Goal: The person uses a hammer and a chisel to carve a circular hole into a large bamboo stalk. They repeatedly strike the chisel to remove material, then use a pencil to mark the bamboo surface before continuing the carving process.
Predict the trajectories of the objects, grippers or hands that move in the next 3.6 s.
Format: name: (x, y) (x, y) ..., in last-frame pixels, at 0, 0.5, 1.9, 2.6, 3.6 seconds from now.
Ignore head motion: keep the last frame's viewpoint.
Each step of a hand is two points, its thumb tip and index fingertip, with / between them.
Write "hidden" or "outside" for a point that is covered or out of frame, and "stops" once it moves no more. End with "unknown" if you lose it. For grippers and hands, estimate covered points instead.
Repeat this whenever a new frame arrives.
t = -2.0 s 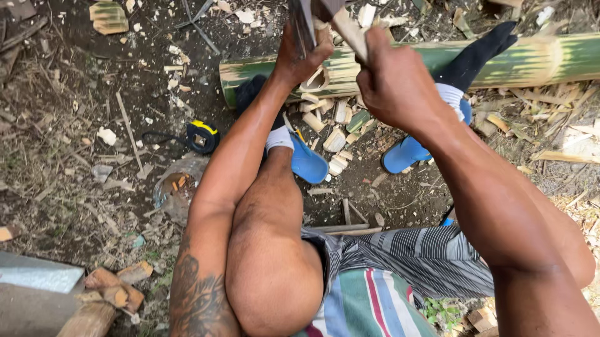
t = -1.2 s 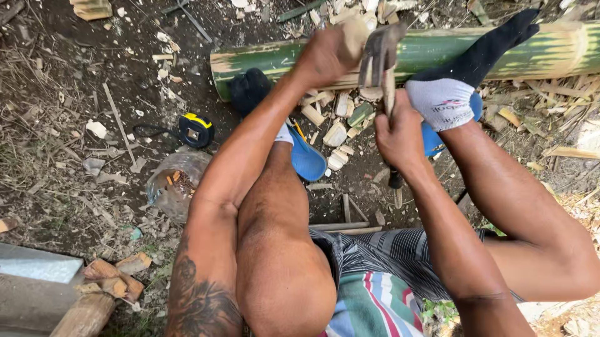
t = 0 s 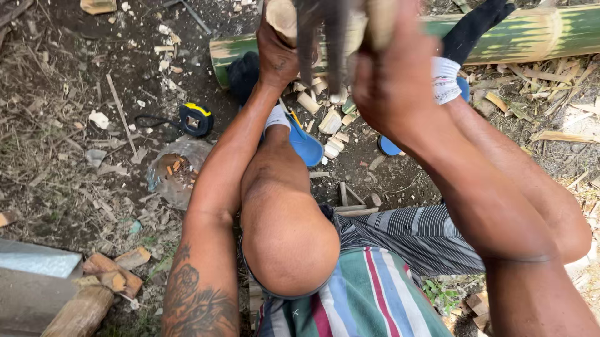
claw hammer with wooden handle: (356, 33) (328, 40) (380, 69) (392, 52) (268, 23)
chisel with wooden handle: (284, 26) hidden (283, 50) (268, 46) (274, 59)
left hand: (313, 37)/(295, 11) (309, 52)/(295, 37) (294, 39)/(285, 29) (295, 37)/(268, 29) (302, 59)/(284, 45)
right hand: (367, 53)/(375, 16) (337, 67)/(352, 37) (377, 100)/(380, 94) (380, 64)/(392, 52) (337, 79)/(339, 49)

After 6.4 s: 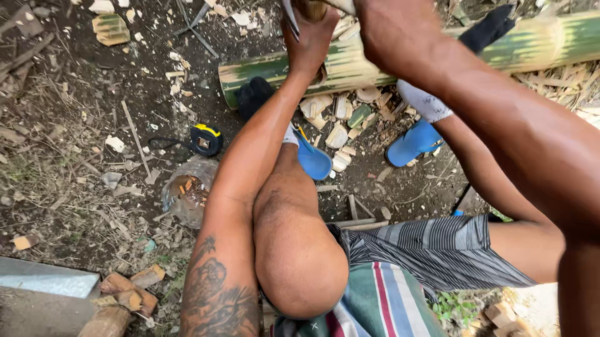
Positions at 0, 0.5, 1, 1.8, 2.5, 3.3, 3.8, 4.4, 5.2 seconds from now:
claw hammer with wooden handle: (333, 6) hidden hidden (374, 65) (423, 69) (350, 59) (363, 51) (344, 84) (414, 79)
chisel with wooden handle: (314, 15) (317, 22) (317, 25) (301, 51) (307, 44) (327, 60) hidden hidden (316, 49)
left hand: (331, 10)/(320, 9) (333, 19)/(318, 5) (336, 26)/(315, 4) (321, 51)/(295, 32) (329, 38)/(315, 30) (344, 59)/(332, 39) (346, 61)/(331, 26) (337, 76)/(323, 39) (339, 51)/(329, 47)
right hand: (368, 21)/(364, 6) (370, 31)/(370, 14) (378, 31)/(380, 21) (382, 97)/(387, 84) (415, 88)/(418, 86) (379, 88)/(388, 74) (385, 92)/(394, 74) (376, 100)/(378, 89) (405, 104)/(409, 99)

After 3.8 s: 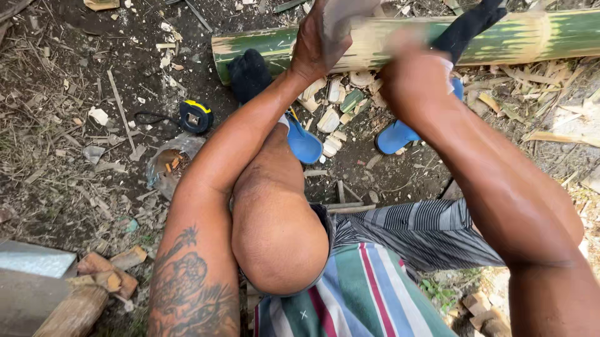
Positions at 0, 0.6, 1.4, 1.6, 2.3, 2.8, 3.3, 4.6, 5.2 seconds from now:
claw hammer with wooden handle: (366, 26) (344, 63) (416, 59) (428, 48) (363, 41) (363, 41) (360, 36) (396, 47) (354, 43)
chisel with wooden handle: hidden hidden (316, 24) (322, 30) (335, 49) (336, 47) hidden (317, 33) (315, 49)
left hand: (347, 39)/outside (337, 55)/(324, 15) (340, 27)/(330, 22) (343, 36)/(338, 25) (345, 52)/(342, 28) (346, 53)/(344, 24) (344, 50)/(342, 22) (340, 33)/(332, 29) (336, 54)/(327, 33)
right hand: (386, 71)/(397, 52) (377, 81)/(378, 69) (406, 85)/(411, 79) (420, 77)/(426, 67) (387, 81)/(394, 63) (392, 74)/(400, 57) (390, 70)/(401, 39) (397, 72)/(408, 60) (380, 71)/(391, 49)

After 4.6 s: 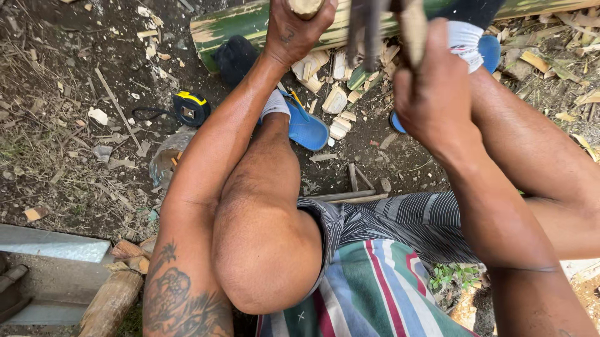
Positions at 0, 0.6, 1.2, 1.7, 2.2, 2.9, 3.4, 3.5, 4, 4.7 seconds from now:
claw hammer with wooden handle: (398, 26) (341, 28) (345, 9) (340, 53) (380, 51) (382, 28) (308, 4) outside outside outside
chisel with wooden handle: (305, 9) (308, 25) (296, 30) (288, 27) outside (251, 13) (290, 39) (286, 38) (277, 27) (289, 23)
left hand: (333, 7)/(323, 1) (333, 29)/(321, 3) (318, 40)/(317, 26) (309, 32)/(288, 7) outside outside (285, 16)/outside (277, 13)/outside (304, 18)/(295, 12) (321, 30)/(310, 17)
right hand: (401, 59)/(414, 44) (378, 61)/(389, 34) (402, 76)/(415, 54) (369, 101)/(376, 83) (387, 95)/(389, 84) (386, 65)/(386, 53) (359, 40)/outside (361, 37)/outside (353, 34)/outside (375, 52)/(386, 23)

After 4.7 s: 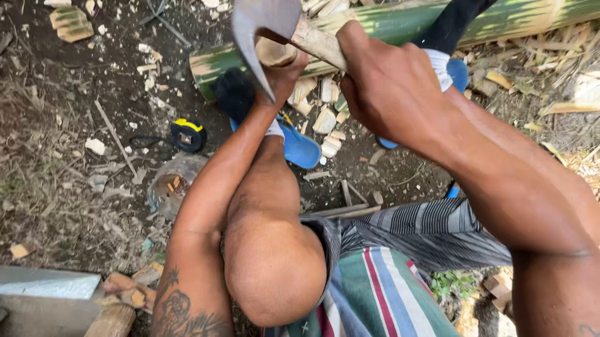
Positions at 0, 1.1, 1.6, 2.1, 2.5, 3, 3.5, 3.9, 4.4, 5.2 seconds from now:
claw hammer with wooden handle: (300, 36) (356, 61) (336, 74) (331, 85) (359, 75) (338, 33) (304, 39) (318, 42) (316, 64) (328, 83)
chisel with wooden handle: (276, 54) (252, 46) (256, 58) (254, 50) (267, 42) (250, 39) (274, 62) hidden hidden (275, 65)
left hand: (305, 60)/(295, 48) (280, 33)/(270, 32) (284, 58)/(275, 46) (267, 45)/(256, 36) (290, 32)/(265, 17) (293, 50)/(272, 32) (300, 69)/(284, 49) (300, 72)/(287, 54) (301, 76)/(287, 56) (298, 70)/(281, 53)
right hand: (355, 81)/(363, 56) (376, 107)/(385, 77) (369, 116)/(374, 97) (352, 122)/(354, 106) (362, 101)/(365, 89) (357, 57)/(359, 29) (342, 67)/(346, 38) (343, 79)/(349, 45) (338, 86)/(341, 67) (351, 115)/(354, 97)

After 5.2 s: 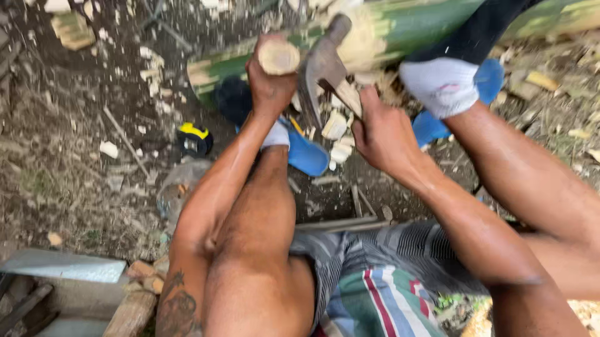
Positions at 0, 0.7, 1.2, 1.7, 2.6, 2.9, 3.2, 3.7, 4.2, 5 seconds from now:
claw hammer with wooden handle: (337, 84) (374, 41) (332, 40) (292, 66) (385, 168) (387, 171) (387, 180) (370, 151) (391, 231) (379, 219)
chisel with wooden handle: (278, 61) (269, 35) hidden hidden (319, 118) (312, 116) (312, 117) (313, 116) (306, 122) (306, 116)
left hand: (305, 66)/(285, 48) (303, 36)/(281, 15) (306, 56)/(284, 31) (309, 76)/(291, 47) (343, 138)/(361, 143) (334, 127)/(343, 130) (334, 127)/(336, 125) (338, 121)/(333, 114) (326, 128)/(315, 115) (319, 115)/(311, 103)
right hand: (362, 120)/(366, 101) (388, 78)/(393, 51) (356, 85)/(362, 43) (342, 97)/(341, 72) (374, 176)/(384, 165) (377, 188)/(381, 177) (372, 183)/(375, 177) (377, 169)/(377, 170) (347, 172)/(359, 162) (338, 161)/(347, 158)

